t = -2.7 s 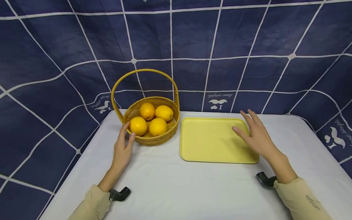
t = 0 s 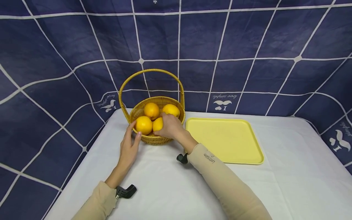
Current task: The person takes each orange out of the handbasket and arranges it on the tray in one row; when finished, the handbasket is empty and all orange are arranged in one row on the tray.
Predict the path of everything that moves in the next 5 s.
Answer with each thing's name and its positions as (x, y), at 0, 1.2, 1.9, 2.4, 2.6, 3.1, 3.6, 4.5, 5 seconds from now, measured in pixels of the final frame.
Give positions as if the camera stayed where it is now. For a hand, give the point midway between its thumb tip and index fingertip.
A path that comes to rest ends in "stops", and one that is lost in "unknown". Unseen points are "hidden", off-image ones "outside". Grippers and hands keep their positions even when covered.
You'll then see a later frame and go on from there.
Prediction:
orange: (160, 125) (191, 115) (193, 124) stops
orange: (144, 125) (144, 125) (144, 125) (144, 125) (144, 125) (144, 125) (144, 125) (148, 123) (169, 118)
right hand: (155, 124) (188, 113) (190, 121) (192, 116) (189, 113) (167, 112) (143, 117) (143, 119) (164, 113)

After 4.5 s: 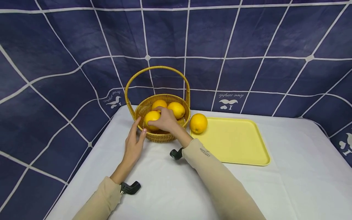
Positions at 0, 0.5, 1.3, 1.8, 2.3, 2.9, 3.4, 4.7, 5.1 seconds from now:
orange: (153, 120) (175, 116) (215, 112) (216, 120) (216, 123) stops
right hand: (148, 116) (169, 111) (213, 106) (216, 115) (216, 114) (216, 104) (201, 108) (168, 105) (165, 109)

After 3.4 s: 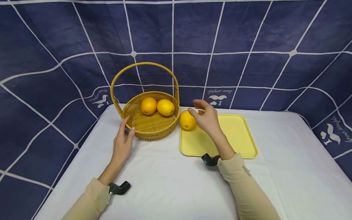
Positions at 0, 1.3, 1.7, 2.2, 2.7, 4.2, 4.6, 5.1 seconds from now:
orange: (166, 108) (164, 107) (160, 109) (163, 105) (183, 108) (223, 118) stops
right hand: (189, 105) (157, 102) (154, 106) (158, 101) (177, 104) (223, 112) (223, 104) (202, 104)

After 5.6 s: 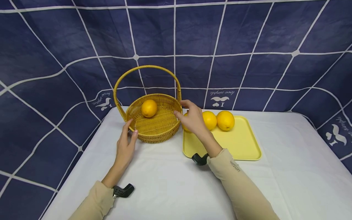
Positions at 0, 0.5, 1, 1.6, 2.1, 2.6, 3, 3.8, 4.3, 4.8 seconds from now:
orange: (149, 108) (149, 108) (149, 109) (149, 109) (148, 110) (148, 105) (159, 104) (212, 112) (241, 113) (245, 120)
right hand: (175, 107) (156, 103) (148, 100) (148, 104) (145, 108) (143, 104) (156, 102) (212, 109) (244, 108) (247, 116)

